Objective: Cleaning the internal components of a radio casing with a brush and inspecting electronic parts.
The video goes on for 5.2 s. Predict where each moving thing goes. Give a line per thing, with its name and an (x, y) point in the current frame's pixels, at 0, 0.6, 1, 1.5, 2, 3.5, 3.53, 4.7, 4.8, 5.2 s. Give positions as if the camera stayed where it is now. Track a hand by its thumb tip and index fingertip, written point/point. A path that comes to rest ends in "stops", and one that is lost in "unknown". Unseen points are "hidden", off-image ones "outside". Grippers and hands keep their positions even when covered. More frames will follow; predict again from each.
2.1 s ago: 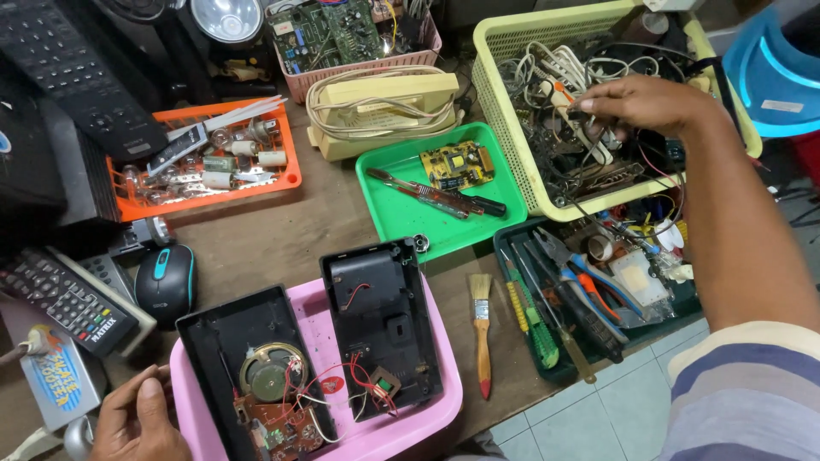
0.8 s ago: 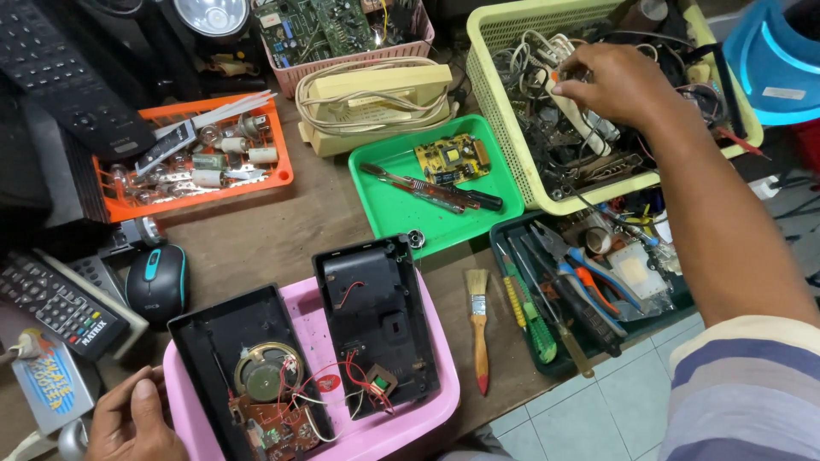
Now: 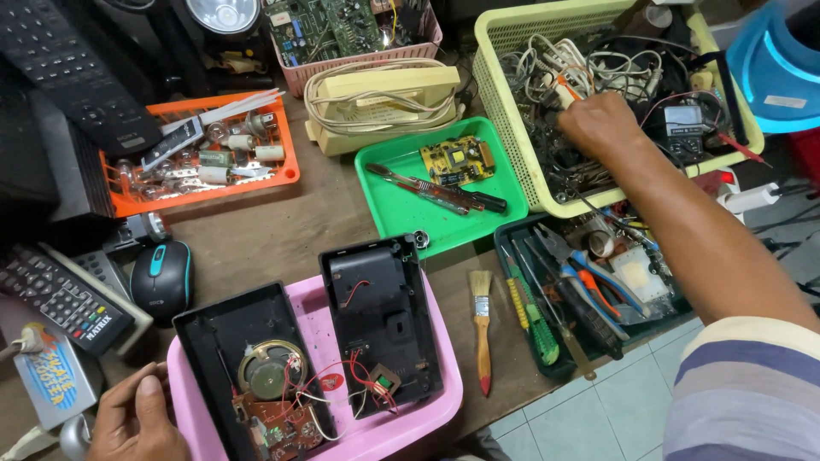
white and orange corded tool: (568, 95) (590, 137) (588, 131) hidden hidden (590, 119) (589, 118) hidden hidden (568, 87)
right hand: (582, 124)/(588, 133) (569, 117)/(563, 93) (582, 113)/(573, 114) (560, 108)/(552, 105) (547, 107)/(545, 104) (565, 83)/(566, 74) (560, 84)/(561, 71) (529, 109)/(540, 91) (533, 124)/(548, 118) (559, 153)/(565, 147)

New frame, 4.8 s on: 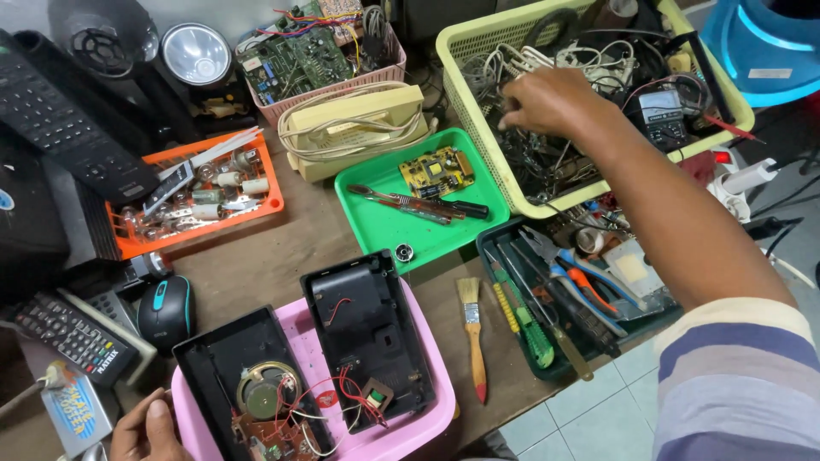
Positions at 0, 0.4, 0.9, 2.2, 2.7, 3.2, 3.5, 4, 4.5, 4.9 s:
white and orange corded tool: hidden (532, 88) (529, 86) (527, 201) stops
left hand: (158, 402)/(161, 392) (160, 402)/(163, 390) (157, 401)/(162, 390) (160, 402)/(169, 388) (162, 401)/(166, 389) (169, 407)/(168, 391) (166, 418)/(166, 400) stops
right hand: (504, 127)/(519, 120) (533, 152)/(538, 146) (542, 118)/(526, 99) (570, 90)/(566, 66) (518, 144)/(495, 119) (515, 153)/(565, 161) (515, 147)/(559, 163) (554, 132)/(553, 128) (553, 113)/(553, 100) (569, 110)/(568, 93)

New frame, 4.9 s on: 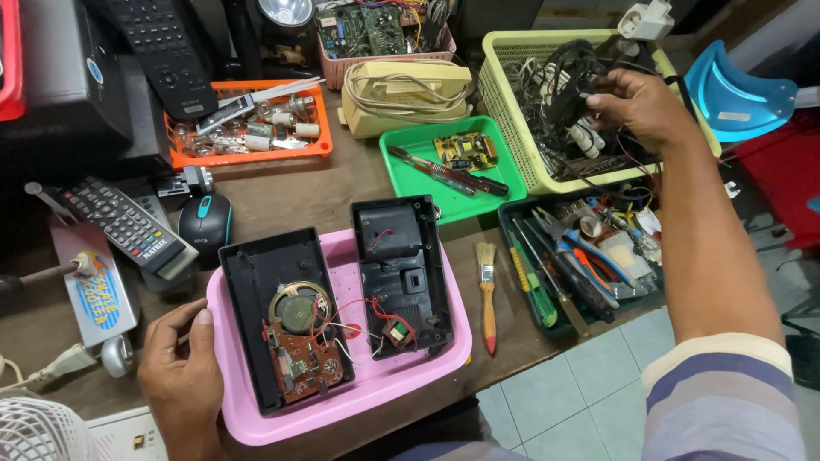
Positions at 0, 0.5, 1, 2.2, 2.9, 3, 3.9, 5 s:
right hand: (591, 103)/(590, 91) (595, 99)/(590, 100) (591, 96)/(585, 97) (579, 87)/(578, 82) (573, 96)/(583, 85) (571, 98)/(586, 82) (594, 55)/(618, 44) (541, 136)/(548, 106)

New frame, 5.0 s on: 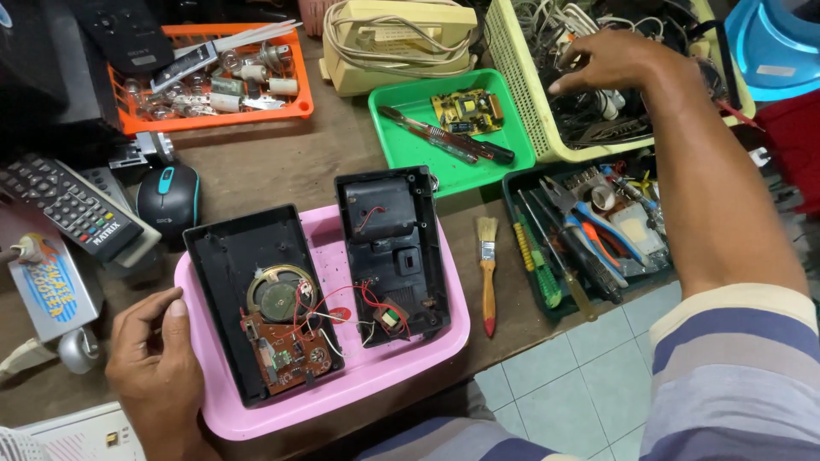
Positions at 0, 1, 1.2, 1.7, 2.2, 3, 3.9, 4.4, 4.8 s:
black power adapter with cable: hidden (568, 74) (571, 67) (534, 118) (484, 209) (477, 254) (476, 278) (468, 290) (468, 294)
left hand: (174, 306)/(176, 291) (175, 307)/(175, 290) (176, 307)/(175, 290) (153, 309)/(149, 292) (387, 314)/(383, 278) (488, 251)/(474, 225) (459, 261)/(468, 233) (446, 274)/(458, 248) (446, 276)/(457, 250)
right hand: (554, 92)/(564, 56) (593, 68)/(587, 42) (599, 58)/(588, 44) (566, 107)/(544, 76) (508, 195)/(484, 171) (496, 216)/(472, 195) (482, 247)/(479, 230) (484, 264)/(474, 242) (488, 258)/(476, 249)

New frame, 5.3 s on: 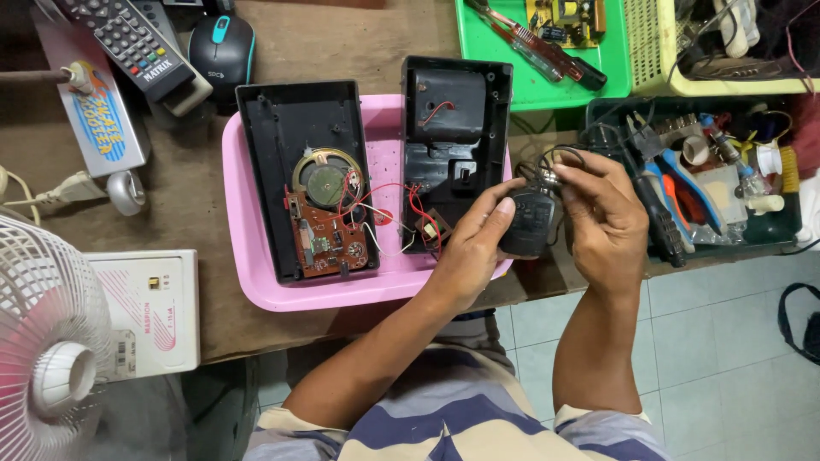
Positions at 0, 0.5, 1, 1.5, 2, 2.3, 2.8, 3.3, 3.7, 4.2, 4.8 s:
black power adapter with cable: (527, 223) (523, 224) (523, 223) (519, 223) (520, 221) (521, 222) (582, 220) (526, 218) (520, 220) (524, 216) (528, 215)
left hand: (506, 201)/(523, 178) (504, 202)/(521, 183) (502, 202)/(519, 180) (496, 201)/(515, 178) (500, 202)/(517, 181) (501, 201)/(520, 182) (559, 194)/(584, 170) (518, 207)/(521, 177) (513, 221)/(514, 180) (520, 235)/(515, 179) (522, 235)/(516, 179)
right hand: (561, 184)/(559, 167) (592, 201)/(591, 179) (567, 190)/(568, 178) (615, 185)/(610, 170) (559, 172)/(616, 103) (612, 141)/(616, 126) (794, 77)/outside (600, 157)/(615, 129) (608, 170)/(628, 144) (530, 217)/(544, 172) (519, 216)/(537, 175)

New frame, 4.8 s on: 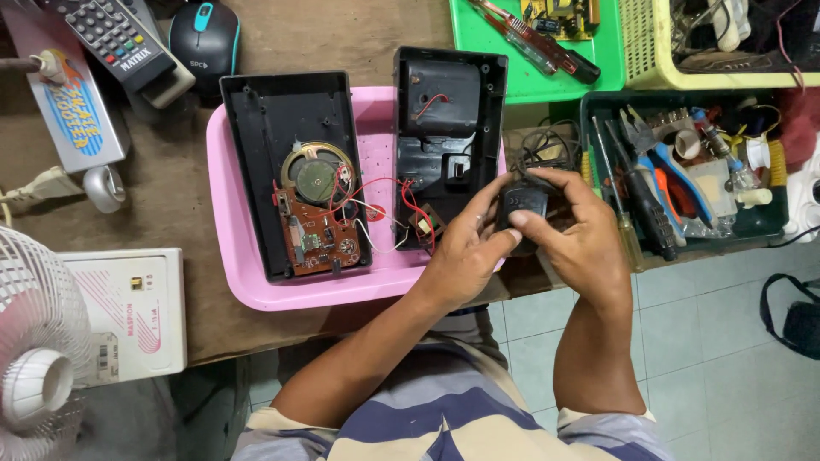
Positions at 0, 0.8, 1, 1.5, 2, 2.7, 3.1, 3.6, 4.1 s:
left hand: (517, 231)/(510, 174) (512, 234)/(511, 177) (512, 225)/(511, 177) (502, 210)/(509, 179) (533, 252)/(502, 165) (540, 249)/(506, 171) (533, 253)/(508, 170) (497, 201)/(509, 170) (520, 228)/(518, 175)
right hand: (514, 212)/(532, 170) (555, 193)/(545, 175) (548, 196)/(542, 176) (541, 198)/(542, 178) (544, 195)/(543, 177) (542, 195)/(542, 181) (539, 194)/(541, 181) (545, 189)/(543, 176) (568, 210)/(576, 157)

